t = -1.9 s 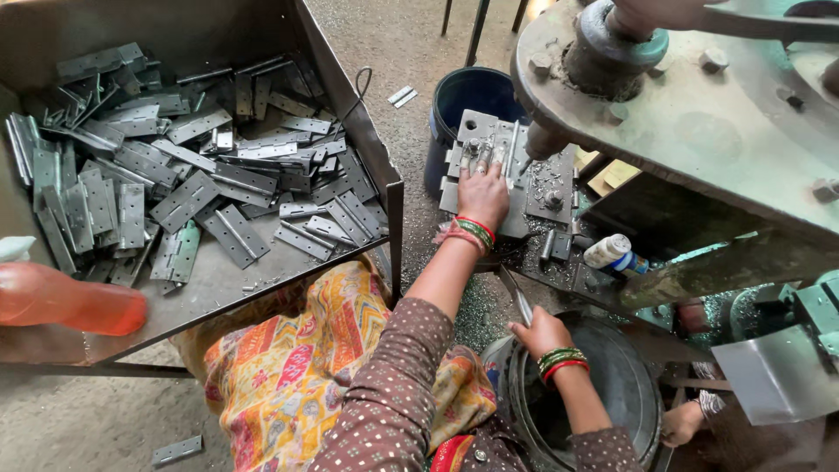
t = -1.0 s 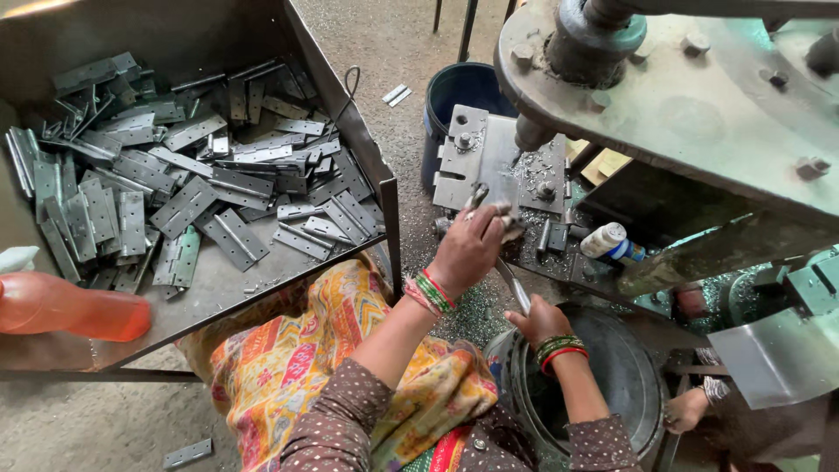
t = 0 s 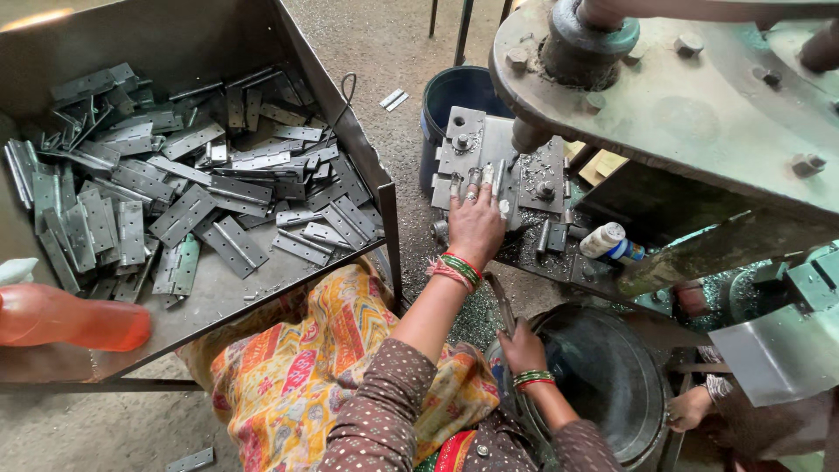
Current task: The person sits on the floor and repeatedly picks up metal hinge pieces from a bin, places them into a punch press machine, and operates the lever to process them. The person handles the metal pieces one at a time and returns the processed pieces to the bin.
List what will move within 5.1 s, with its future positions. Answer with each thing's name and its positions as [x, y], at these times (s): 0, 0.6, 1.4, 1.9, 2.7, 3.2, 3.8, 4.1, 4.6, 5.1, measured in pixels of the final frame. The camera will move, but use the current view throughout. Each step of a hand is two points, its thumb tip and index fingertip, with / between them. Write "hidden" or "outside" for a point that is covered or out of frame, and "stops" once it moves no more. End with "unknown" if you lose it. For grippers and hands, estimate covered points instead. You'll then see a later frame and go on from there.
metal press lever: [505, 307] [508, 304] [518, 297] [514, 304] [566, 289] [546, 289] [521, 289] stops
steel hinge: [493, 187] [493, 173] [499, 158] [499, 140] [497, 144] [497, 144] [497, 144] [498, 132] hidden hidden
steel hinge: [235, 246] [235, 246] [235, 246] [235, 246] [236, 233] [300, 209] [498, 204] [494, 184] [480, 149] [496, 185]
left hand: [500, 209]/[491, 193] [495, 205]/[489, 190] [499, 198]/[495, 189] [496, 178]/[492, 172] [259, 246]/[235, 244] [309, 229]/[288, 212] [515, 238]/[492, 211] [510, 206]/[493, 190] [484, 199]/[481, 185] [484, 219]/[482, 200]
right hand: [502, 325]/[519, 323] [500, 326]/[517, 325] [514, 326]/[532, 325] [508, 324]/[524, 325] [545, 310]/[571, 299] unknown

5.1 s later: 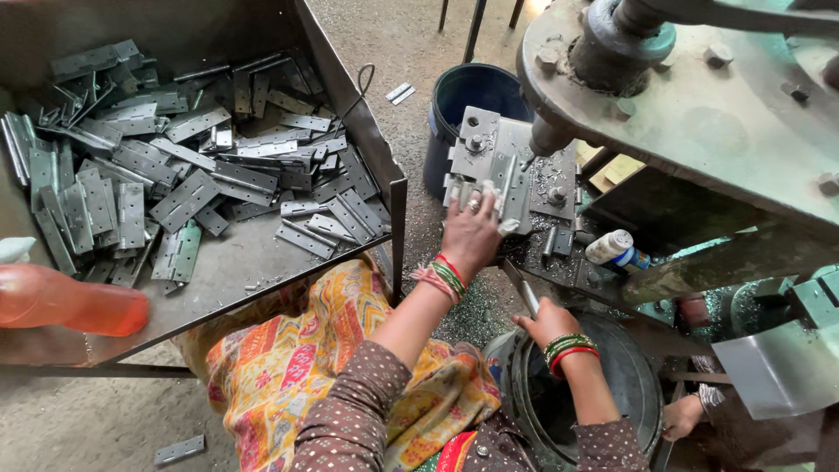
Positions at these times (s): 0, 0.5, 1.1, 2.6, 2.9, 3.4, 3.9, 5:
metal press lever: [526, 294] [512, 310] [519, 302] [522, 293] [521, 290] [523, 296] [521, 299] [512, 303]
steel hinge: [507, 186] [509, 177] [509, 172] [506, 185] [502, 175] [509, 191] [510, 169] [513, 155]
left hand: [490, 219]/[489, 200] [504, 217]/[499, 206] [504, 210]/[500, 200] [539, 218]/[534, 214] [493, 190]/[491, 168] [508, 215]/[503, 197] [513, 199]/[501, 187] [510, 197]/[506, 191]
right hand: [514, 318]/[541, 315] [504, 329]/[522, 326] [510, 327]/[528, 324] [510, 314]/[535, 311] [512, 314]/[536, 315] [513, 320]/[535, 321] [514, 324]/[533, 323] [506, 322]/[524, 319]

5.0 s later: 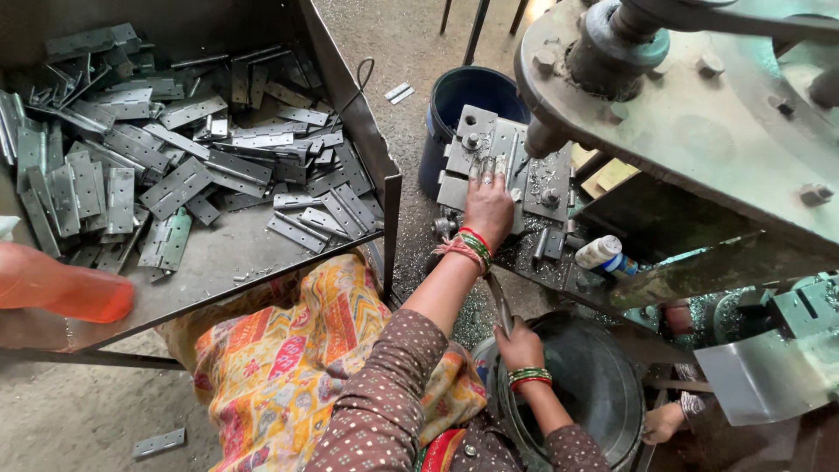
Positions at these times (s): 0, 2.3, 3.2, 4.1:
metal press lever: [502, 305] hidden [550, 293] [519, 295]
steel hinge: hidden hidden [277, 209] [416, 142]
bunch of steel hinges: hidden [284, 162] [303, 213] [285, 214]
left hand: [503, 200]/[500, 194] [317, 156]/[305, 159] [309, 228]/[294, 200] [407, 179]/[406, 162]

